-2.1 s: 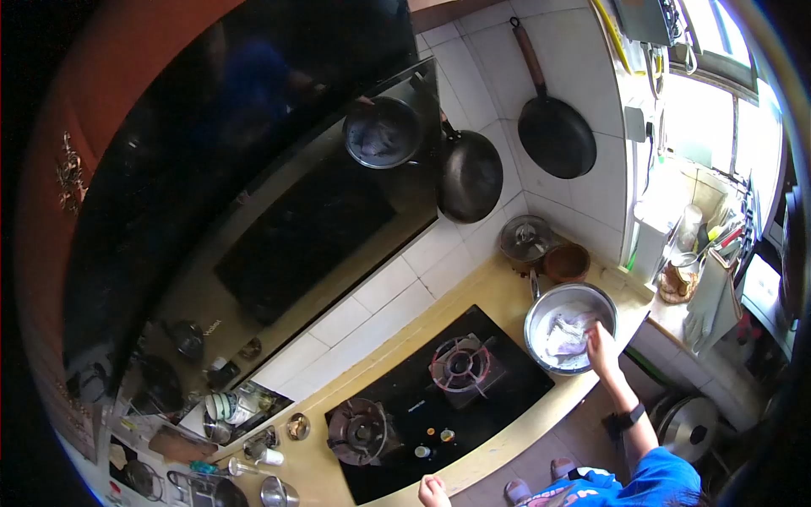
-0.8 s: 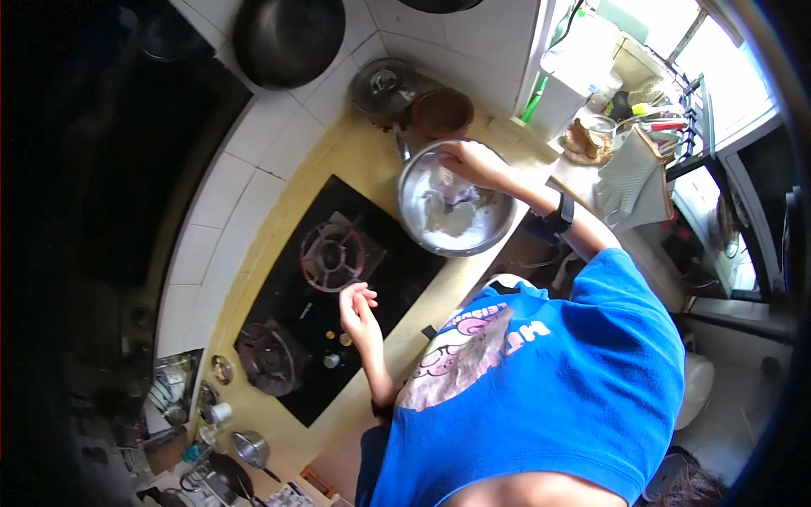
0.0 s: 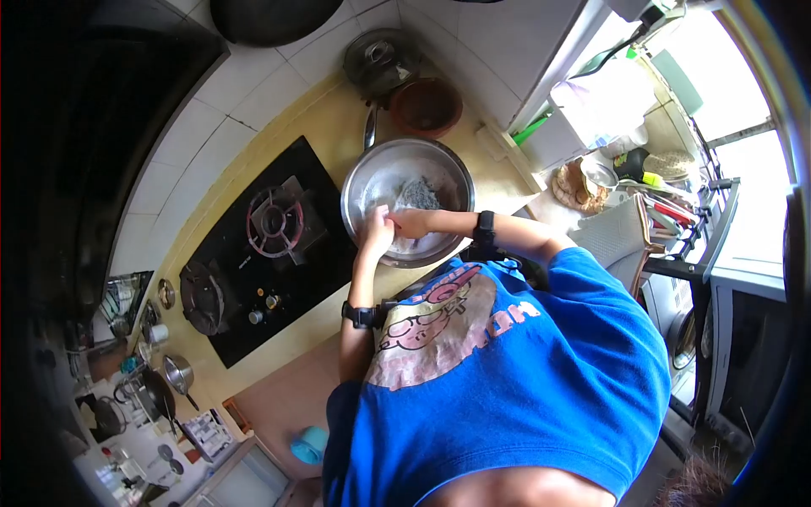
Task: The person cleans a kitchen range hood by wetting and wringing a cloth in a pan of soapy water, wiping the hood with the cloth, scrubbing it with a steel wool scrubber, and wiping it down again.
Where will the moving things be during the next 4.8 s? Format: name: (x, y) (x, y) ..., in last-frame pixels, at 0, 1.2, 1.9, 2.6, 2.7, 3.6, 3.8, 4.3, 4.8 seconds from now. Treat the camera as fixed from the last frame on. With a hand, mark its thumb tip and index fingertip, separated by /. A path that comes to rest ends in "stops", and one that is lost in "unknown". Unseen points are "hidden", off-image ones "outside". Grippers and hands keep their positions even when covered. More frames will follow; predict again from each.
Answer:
white and lilac cloth: (387, 218) (401, 223) (403, 222) (393, 194) (392, 191) (409, 191) (404, 196) (395, 215) (393, 196)
left hand: (389, 220)/(385, 209) (382, 224)/(383, 226) (405, 231)/(395, 216) (411, 213)/(395, 175) (410, 209)/(394, 173) (402, 180)/(405, 162) (401, 182)/(405, 171) (396, 203)/(393, 194) (391, 201)/(384, 188)
right hand: (393, 235)/(389, 223) (420, 224)/(420, 216) (414, 227)/(414, 217) (392, 202)/(389, 178) (392, 200)/(389, 179) (408, 165)/(390, 200) (404, 179)/(395, 199) (393, 223)/(386, 230) (397, 200)/(389, 189)

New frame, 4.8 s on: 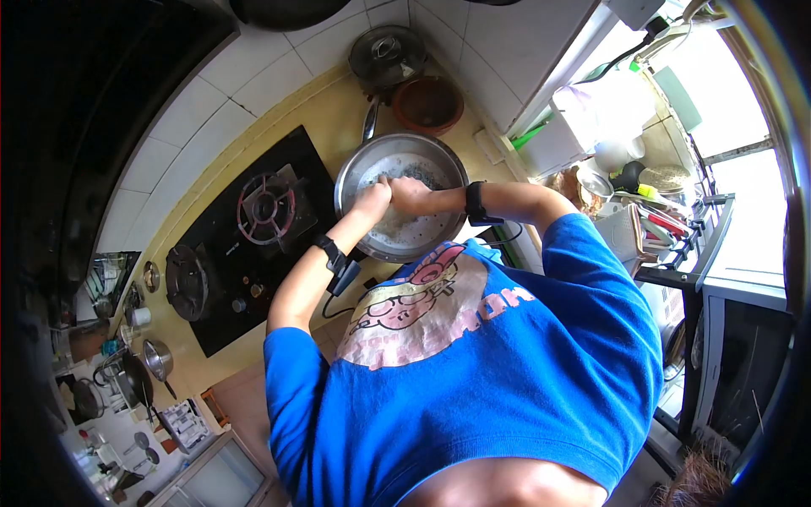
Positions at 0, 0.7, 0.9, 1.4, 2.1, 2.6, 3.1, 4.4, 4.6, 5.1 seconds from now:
white and lilac cloth: (388, 190) (391, 180) (393, 184) (386, 174) (339, 177) (320, 176) (309, 186) (330, 185) (318, 140) hidden
left hand: (385, 195)/(379, 182) (396, 181)/(392, 179) (401, 186)/(402, 190) (379, 175)/(384, 170) (321, 169)/(321, 161) (294, 165)/(297, 161) (251, 158)/(252, 152) (292, 187)/(308, 164) (280, 172)/(283, 148) (226, 273)/(225, 260)
right hand: (392, 194)/(384, 184) (396, 174)/(388, 160) (399, 181)/(393, 166) (405, 166)/(397, 155) (352, 163)/(337, 159) (314, 197)/(324, 161) (344, 181)/(347, 163) (315, 159)/(325, 168) (317, 100)/(304, 121) unknown

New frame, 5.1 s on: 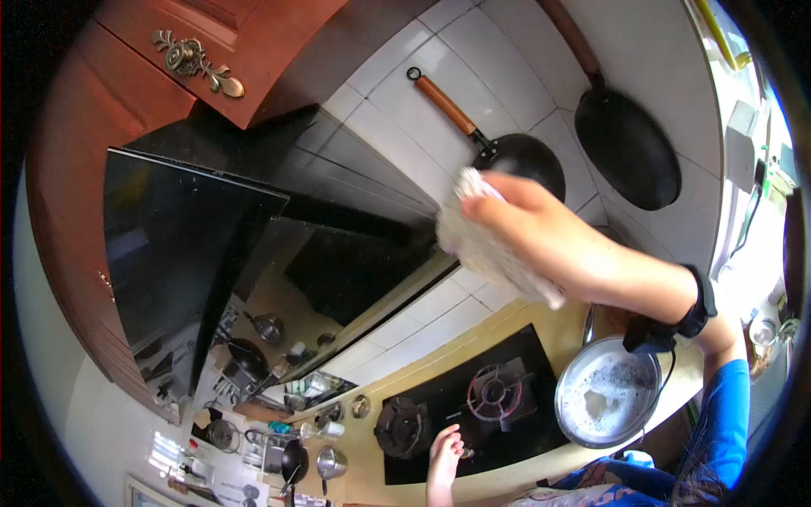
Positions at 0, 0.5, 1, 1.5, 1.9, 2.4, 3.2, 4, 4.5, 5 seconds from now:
white and lilac cloth: (488, 243) (165, 102) (240, 159) (413, 211) (481, 360) (530, 373) (451, 409) (179, 105) (233, 137) (311, 207)
left hand: (455, 436)/(456, 427) (449, 454)/(450, 447) (456, 460)/(454, 453) (464, 441)/(467, 432) (386, 392)/(445, 350) (500, 384)/(512, 362) (436, 417)/(432, 396) (196, 138)/(181, 119) (260, 158)/(245, 140) (326, 228)/(335, 193)
right hand: (470, 201)/(458, 222) (162, 156)/(165, 144) (255, 201)/(247, 176) (438, 226)/(439, 224) (474, 335)/(481, 320) (508, 355)/(507, 353) (568, 403)/(560, 403) (595, 394)/(585, 405) (595, 384)/(585, 396) (597, 384)/(590, 393)

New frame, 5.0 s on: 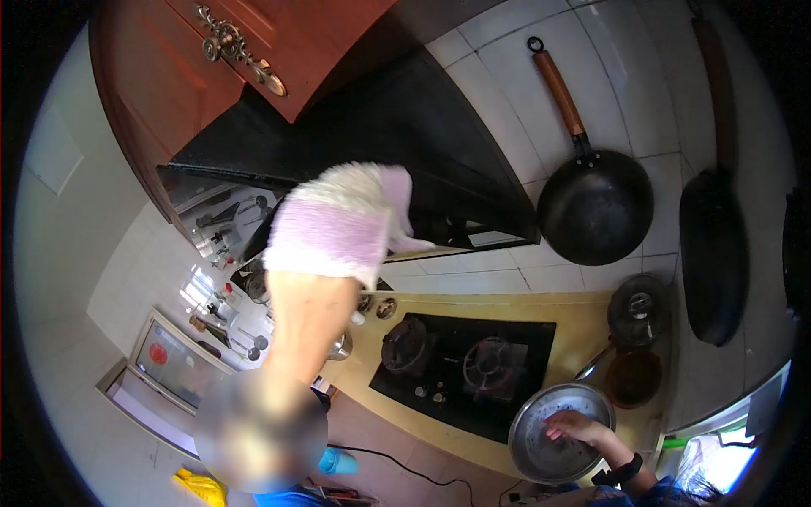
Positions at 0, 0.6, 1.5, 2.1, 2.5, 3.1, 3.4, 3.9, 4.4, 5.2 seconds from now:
white and lilac cloth: (340, 222) (334, 210) (357, 454) (384, 429) (384, 427) (386, 422) (387, 420) (384, 419) (383, 413) (426, 417)
steel wool scrubber: hidden hidden (570, 426) (569, 420) (561, 423) (540, 418) (531, 426) (503, 380) (358, 317) (465, 354)
left hand: (349, 242)/(364, 214) (345, 235)/(354, 206) (365, 468)/(362, 460) (383, 440)/(386, 435) (382, 438)/(384, 431) (383, 430)/(385, 424) (384, 429)/(386, 423) (381, 428)/(383, 421) (380, 422)/(385, 422) (413, 415)/(424, 401)
right hand: (553, 424)/(544, 426) (560, 413)/(553, 416) (576, 438)/(580, 409) (564, 419)/(574, 402) (560, 424)/(567, 406) (538, 423)/(540, 405) (534, 433)/(533, 415) (508, 387)/(522, 361) (382, 308)/(384, 270) (465, 343)/(473, 319)

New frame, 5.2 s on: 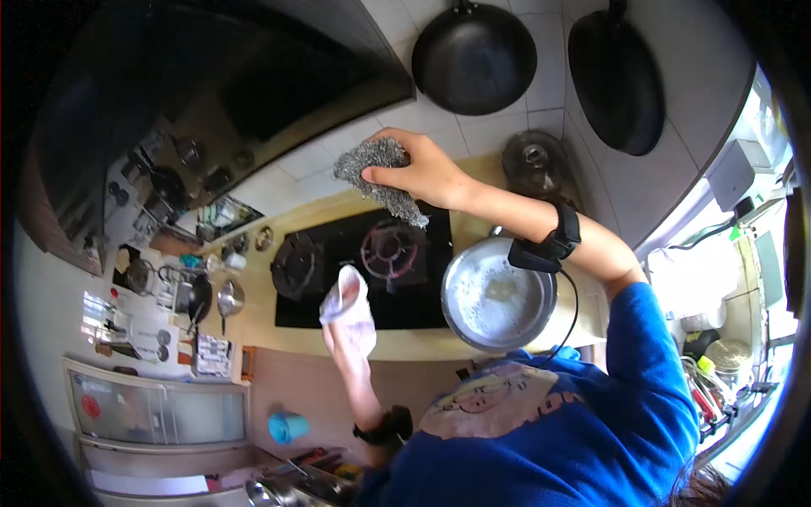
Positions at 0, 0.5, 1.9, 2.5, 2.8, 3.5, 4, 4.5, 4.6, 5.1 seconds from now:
white and lilac cloth: (348, 308) (410, 308) (498, 291) (489, 307) (490, 312) (498, 304) stops
steel wool scrubber: (376, 174) (423, 229) (354, 175) hidden outside outside hidden hidden hidden outside
left hand: (333, 310)/(338, 292) (393, 268)/(403, 277) (353, 197)/(332, 166) unknown
right hand: (368, 176)/(369, 153) (421, 230)/(419, 213) (485, 283)/(482, 283) (487, 299)/(484, 305) (489, 305)/(488, 313) (497, 297)/(499, 308) (499, 304)/(499, 314) (501, 297)/(499, 311) (499, 301)/(498, 314) (500, 304)/(500, 313)

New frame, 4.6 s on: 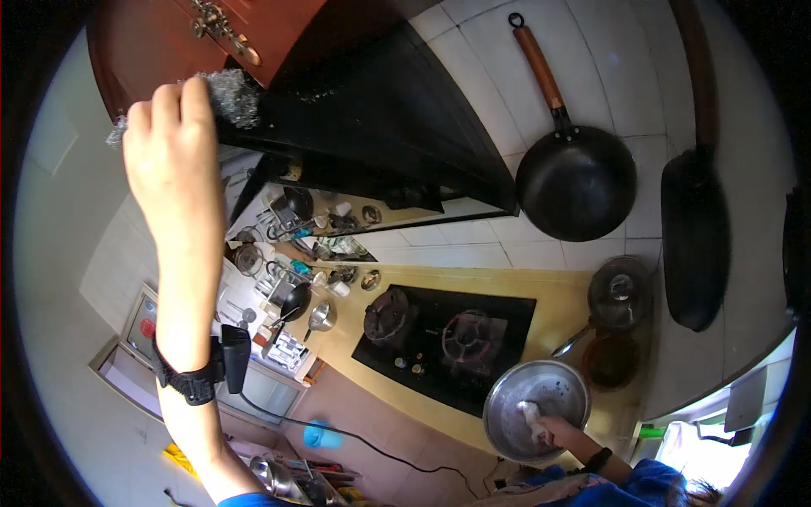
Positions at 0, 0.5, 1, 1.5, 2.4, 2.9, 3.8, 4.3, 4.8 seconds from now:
white and lilac cloth: (533, 420) (534, 422) (533, 421) (536, 421) (557, 414) (520, 329) (295, 169) (389, 212) (497, 396)
steel wool scrubber: (215, 99) (356, 124) (364, 90) (331, 102) (531, 391) (544, 405) stops
left hand: (191, 121)/(195, 87) (381, 156)/(382, 147) (401, 100)/(402, 99) (349, 107)/(350, 106) (524, 385)/(534, 372) (496, 411)/(501, 393) (415, 425)/(418, 420) (428, 426)/(433, 420) (480, 416)/(475, 369)
right hand: (537, 415)/(530, 425) (536, 418)/(533, 426) (536, 417)/(534, 427) (539, 419)/(535, 426) (557, 414)/(553, 417) (537, 319)/(522, 322) (298, 176)/(312, 164) (395, 212)/(408, 210) (499, 389)/(502, 389)

